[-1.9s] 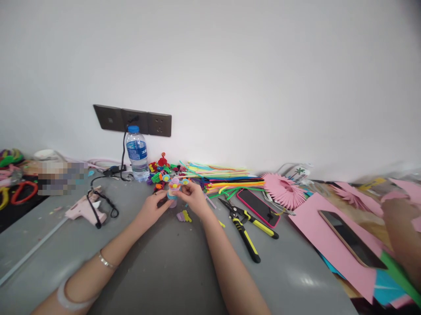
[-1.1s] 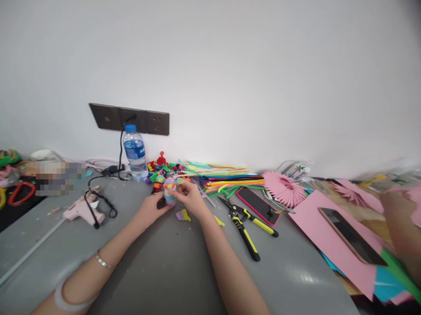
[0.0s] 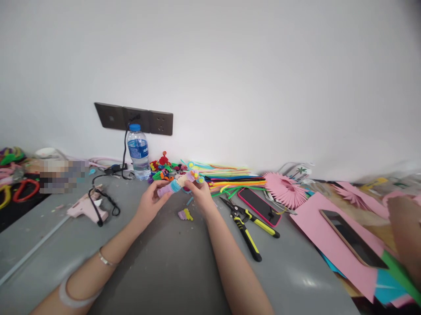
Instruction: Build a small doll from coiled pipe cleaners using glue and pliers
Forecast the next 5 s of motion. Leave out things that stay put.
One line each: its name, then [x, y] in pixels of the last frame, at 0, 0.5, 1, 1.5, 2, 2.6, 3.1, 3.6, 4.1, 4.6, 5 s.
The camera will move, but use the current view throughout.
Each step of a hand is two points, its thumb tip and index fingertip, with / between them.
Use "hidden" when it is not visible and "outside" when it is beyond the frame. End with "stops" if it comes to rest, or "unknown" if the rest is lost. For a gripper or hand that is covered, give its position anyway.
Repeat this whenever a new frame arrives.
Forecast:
pastel pipe cleaner doll: [178, 185] [178, 185] [178, 185] [178, 187] [177, 187] [177, 188] [177, 186] [176, 186] [172, 188] [171, 191] [170, 191]
left hand: [171, 192]/[169, 184] [171, 193]/[168, 188] [172, 194]/[170, 190] [177, 197]/[174, 197] [177, 198]/[173, 196] [176, 199]/[173, 196] [175, 197]/[172, 193] [171, 196]/[167, 190] [173, 200]/[170, 194] [163, 190]/[165, 190] [165, 192]/[164, 194]
right hand: [185, 181]/[184, 177] [184, 182]/[183, 177] [183, 182]/[181, 178] [181, 183]/[179, 184] [179, 184]/[180, 187] [181, 183]/[179, 184] [180, 183]/[181, 177] [178, 188]/[181, 181] [174, 188]/[176, 188] [171, 190]/[174, 188] [170, 190]/[174, 189]

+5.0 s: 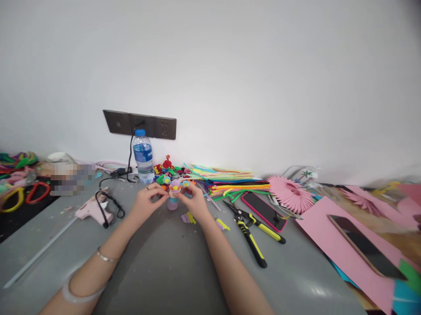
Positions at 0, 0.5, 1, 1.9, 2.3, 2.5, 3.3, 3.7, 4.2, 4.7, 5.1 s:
left hand: [169, 195]/[168, 196] [159, 184]/[158, 192] [169, 194]/[169, 190] [171, 195]/[169, 194] stops

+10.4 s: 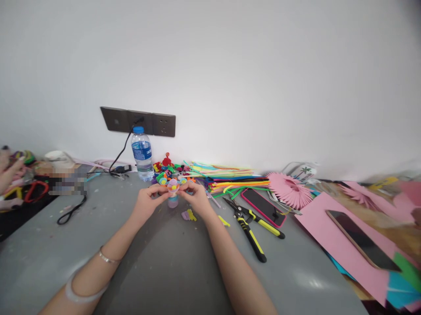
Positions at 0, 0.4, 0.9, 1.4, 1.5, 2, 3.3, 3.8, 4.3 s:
pastel pipe cleaner doll: [173, 192] [173, 193] [173, 193] [173, 193] [173, 193] [173, 193] [191, 172] [184, 176] [176, 180]
left hand: [172, 194]/[172, 194] [172, 194]/[172, 194] [172, 194]/[171, 193] [173, 193]/[172, 194] [173, 194]/[171, 194] [173, 194]/[172, 195] [169, 187]/[169, 187] stops
right hand: [176, 191]/[178, 192] [176, 191]/[178, 192] [176, 192]/[178, 192] [176, 191]/[178, 193] [176, 192]/[178, 193] [176, 192]/[178, 193] [184, 183]/[183, 179] [181, 185]/[181, 179] [171, 193]/[175, 185]

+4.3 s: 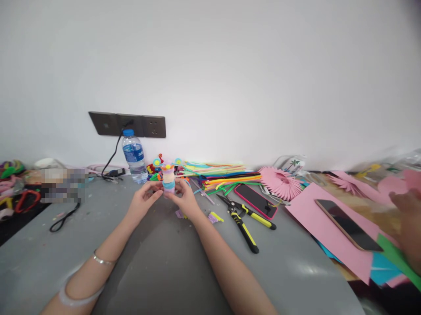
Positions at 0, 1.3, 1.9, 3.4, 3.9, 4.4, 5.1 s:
pastel pipe cleaner doll: [168, 180] [171, 190] [163, 189] [164, 189] [147, 176] [147, 177] [142, 175]
left hand: [163, 191]/[163, 185] [168, 194]/[168, 193] [169, 199]/[166, 188] [168, 200]/[168, 188] [152, 183]/[153, 180] [153, 184]/[152, 181] [149, 182]/[148, 178]
right hand: [164, 193]/[168, 185] [174, 187]/[175, 182] [174, 184]/[175, 174] [178, 189]/[173, 180] [168, 192]/[164, 189] [162, 193]/[161, 197] [169, 188]/[165, 188]

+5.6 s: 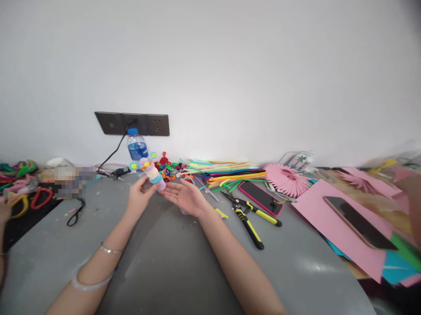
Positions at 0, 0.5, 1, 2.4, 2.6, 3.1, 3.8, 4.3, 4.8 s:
pastel pipe cleaner doll: [153, 175] [159, 178] [169, 186] [167, 188] [165, 183] [157, 176] [159, 178] [174, 185] [175, 184]
left hand: [161, 184]/[157, 177] [165, 188]/[163, 178] [173, 196]/[171, 185] [171, 199]/[170, 188] [168, 191]/[168, 183] [158, 181]/[161, 180] [165, 185]/[163, 178] [173, 192]/[173, 186] [171, 189]/[171, 187]
right hand: [179, 178]/[167, 184] [193, 170]/[180, 173] [186, 176]/[181, 176] [170, 196]/[169, 183] [172, 191]/[170, 182] [166, 197]/[168, 190] [176, 191]/[170, 189] [177, 182]/[176, 180] [177, 182]/[178, 178]

